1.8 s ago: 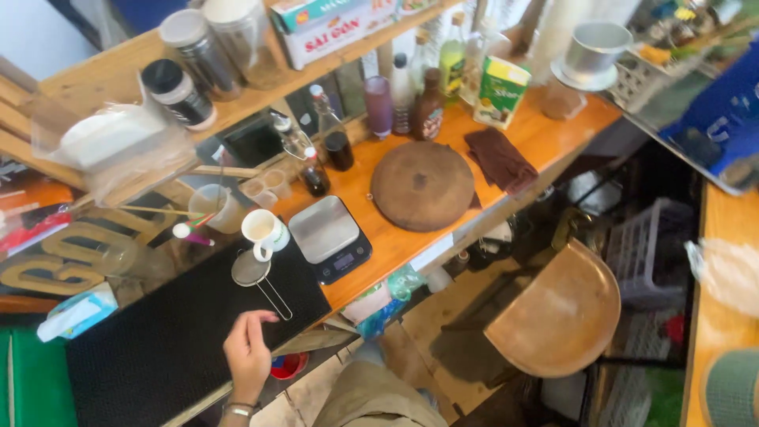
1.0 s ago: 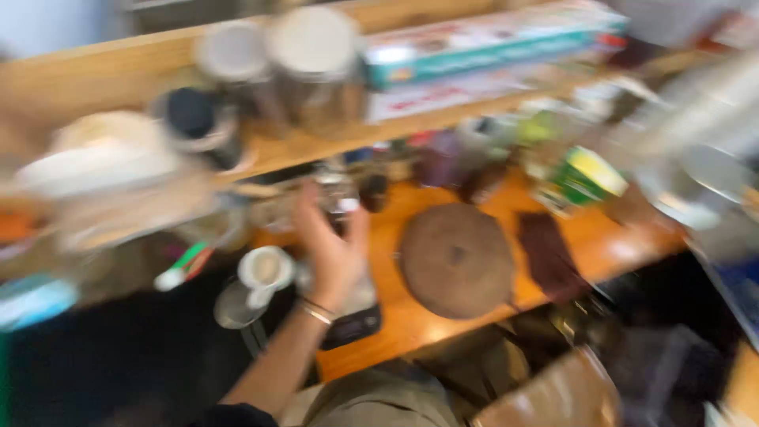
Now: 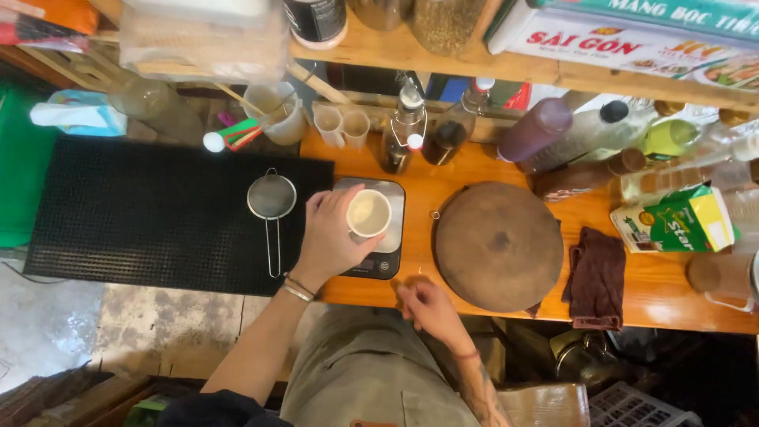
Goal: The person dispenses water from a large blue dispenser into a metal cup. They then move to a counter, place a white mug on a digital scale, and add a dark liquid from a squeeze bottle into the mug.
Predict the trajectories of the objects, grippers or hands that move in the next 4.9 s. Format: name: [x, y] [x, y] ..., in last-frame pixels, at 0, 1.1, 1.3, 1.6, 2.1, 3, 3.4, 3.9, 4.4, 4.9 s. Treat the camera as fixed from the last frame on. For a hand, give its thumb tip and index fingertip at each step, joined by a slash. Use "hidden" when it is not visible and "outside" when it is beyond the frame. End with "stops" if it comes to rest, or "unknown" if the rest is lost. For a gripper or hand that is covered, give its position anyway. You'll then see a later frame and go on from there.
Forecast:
glass bottle with pour spout: [403, 133] [403, 133] [401, 134] [395, 128] [403, 134] [473, 239] [532, 242] [549, 219] [560, 211] [583, 207]
left hand: [383, 237]/[363, 189] [165, 234]/[156, 229] [163, 235]/[154, 228] [167, 236]/[154, 225] [180, 234]/[169, 224] [166, 238]/[159, 227] stops
right hand: [398, 285]/[410, 314] [391, 78]/[432, 50] [411, 84]/[415, 83] [387, 107]/[429, 86] [409, 99]/[419, 88] [420, 245]/[396, 227] [435, 235]/[403, 224] [434, 222]/[403, 210] [422, 216]/[394, 207] [437, 206]/[402, 200]

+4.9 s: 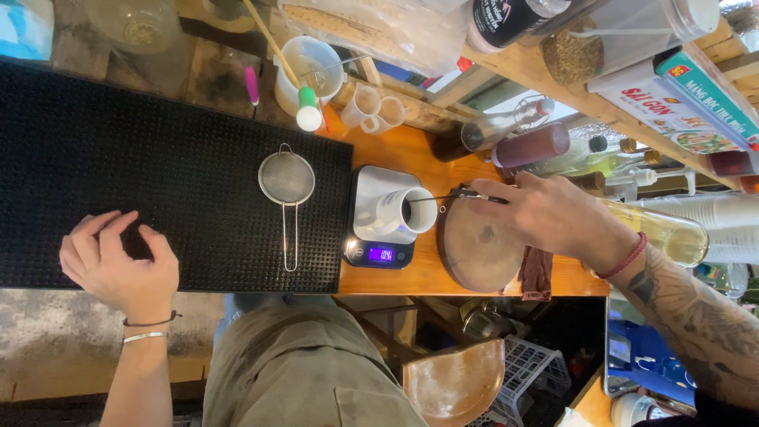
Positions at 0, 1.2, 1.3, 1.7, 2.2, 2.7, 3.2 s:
glass bottle with pour spout: [623, 225] [548, 239] [544, 233] [546, 240] [467, 246] [521, 261] [473, 256]
right hand: [504, 213]/[471, 204] [459, 226]/[431, 221] [453, 223]/[427, 213] [456, 224]/[434, 218] [437, 238]/[424, 225] [454, 236]/[430, 226] [449, 246]/[431, 223]

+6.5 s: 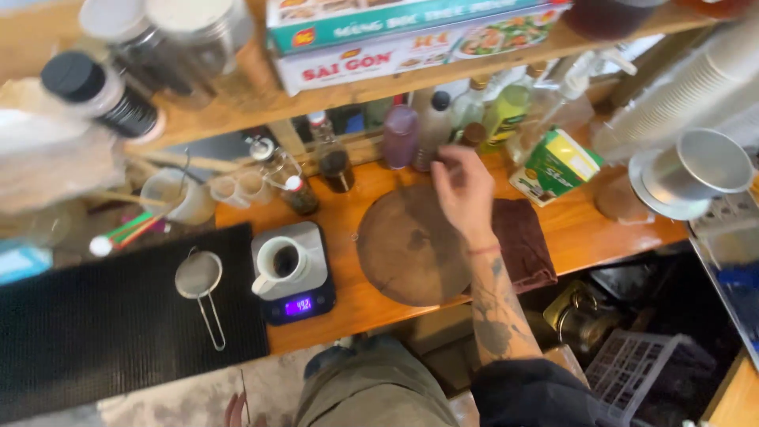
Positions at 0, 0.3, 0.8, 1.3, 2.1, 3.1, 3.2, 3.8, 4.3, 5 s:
purple squeeze bottle: [400, 136] [390, 131] [376, 201] [342, 218] [328, 216] [279, 217] [278, 216] [271, 218] stops
squeeze bottle nozzle cap: hidden hidden [327, 243] [278, 258] [278, 247] [254, 253] [252, 253] [247, 255] stops
left hand: [265, 413]/[247, 387] [276, 407]/[280, 386] [277, 311]/[274, 292] [253, 280]/[251, 274] [266, 260]/[265, 261] [262, 265]/[257, 270] stops
right hand: [435, 165]/[441, 153] [377, 144]/[403, 96] [383, 182]/[388, 164] [337, 190]/[353, 198] [304, 197]/[322, 199] [235, 219]/[247, 195] [235, 221]/[247, 193] [227, 225]/[237, 194] [223, 225]/[232, 197] [224, 224]/[232, 202]

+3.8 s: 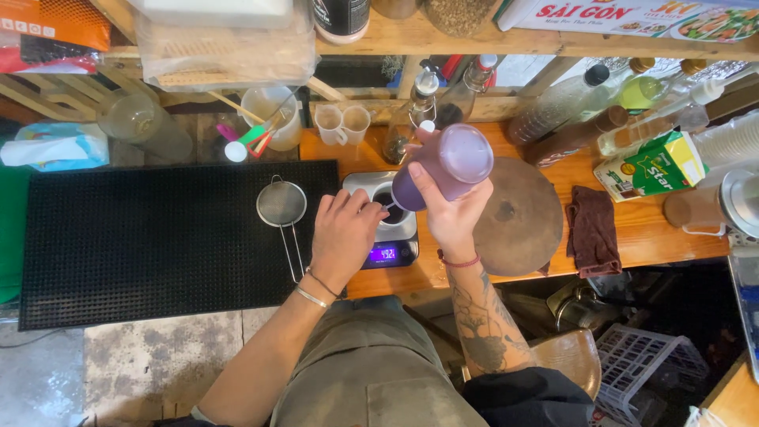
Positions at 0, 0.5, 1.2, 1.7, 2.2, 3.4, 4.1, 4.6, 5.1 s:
purple squeeze bottle: [445, 167] [441, 167] [442, 168] [440, 171] [438, 171] [438, 173] [427, 183] [434, 176] [444, 178]
right hand: [406, 165]/[432, 135] [403, 164]/[426, 137] [404, 163]/[425, 142] [399, 167]/[421, 145] [396, 166]/[418, 147] [398, 169]/[422, 147] [376, 229]/[407, 166] [385, 192]/[415, 157] [402, 173]/[429, 150]

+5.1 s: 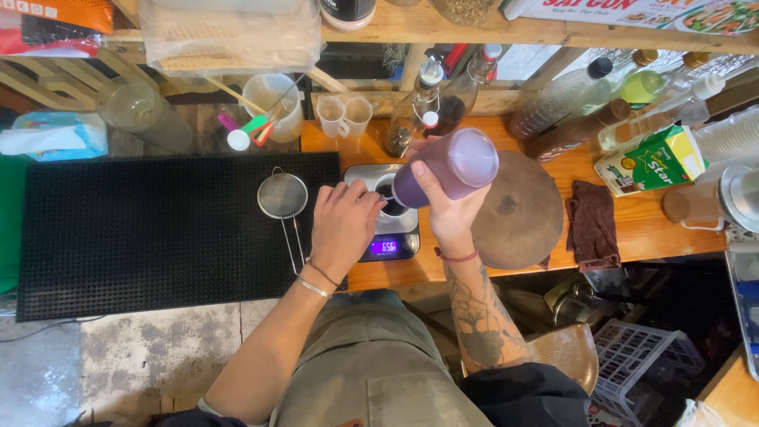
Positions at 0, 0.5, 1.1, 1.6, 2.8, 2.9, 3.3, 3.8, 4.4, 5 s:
purple squeeze bottle: [448, 167] [450, 167] [468, 153] [466, 147] [440, 161] [442, 161] [452, 164] [473, 178] [448, 199] [365, 310]
squeeze bottle nozzle cap: [397, 196] [401, 195] [417, 184] [426, 179] [398, 191] [399, 189] [406, 191] [438, 183] [424, 207] [309, 324]
left hand: [386, 201]/[376, 205] [387, 200]/[375, 205] [396, 186]/[382, 194] [403, 184]/[390, 191] [378, 184]/[368, 194] [378, 185]/[368, 195] [381, 184]/[373, 191] [397, 170]/[394, 151] [463, 225]/[439, 175] [364, 354]/[329, 302]
right hand: [406, 162]/[433, 140] [416, 157]/[441, 138] [514, 141]/[481, 122] [504, 130]/[465, 119] [439, 158]/[448, 141] [442, 158]/[451, 141] [460, 155]/[465, 153] [502, 158]/[476, 156] [490, 183]/[427, 169] [398, 305]/[349, 277]

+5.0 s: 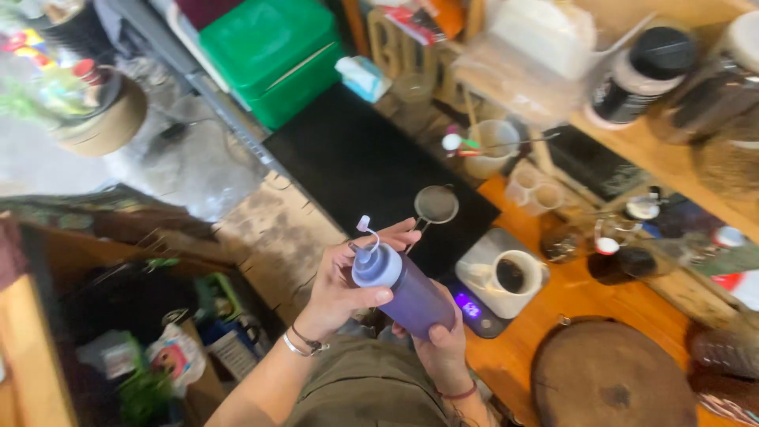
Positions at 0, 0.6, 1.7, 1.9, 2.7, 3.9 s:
purple squeeze bottle: [412, 297] [309, 260] [218, 200] [243, 206] [267, 199] [273, 242]
squeeze bottle nozzle cap: [375, 264] [277, 228] [212, 171] [236, 177] [181, 133] [243, 209]
left hand: [391, 293]/[403, 249] [262, 241]/[292, 211] [179, 162]/[196, 149] [187, 165]/[207, 147] [157, 125]/[209, 128] [237, 209]/[255, 206]
right hand: [433, 329]/[420, 283] [330, 303]/[347, 260] [252, 226]/[264, 214] [296, 226]/[291, 221] [267, 215]/[292, 191] [266, 252]/[282, 237]

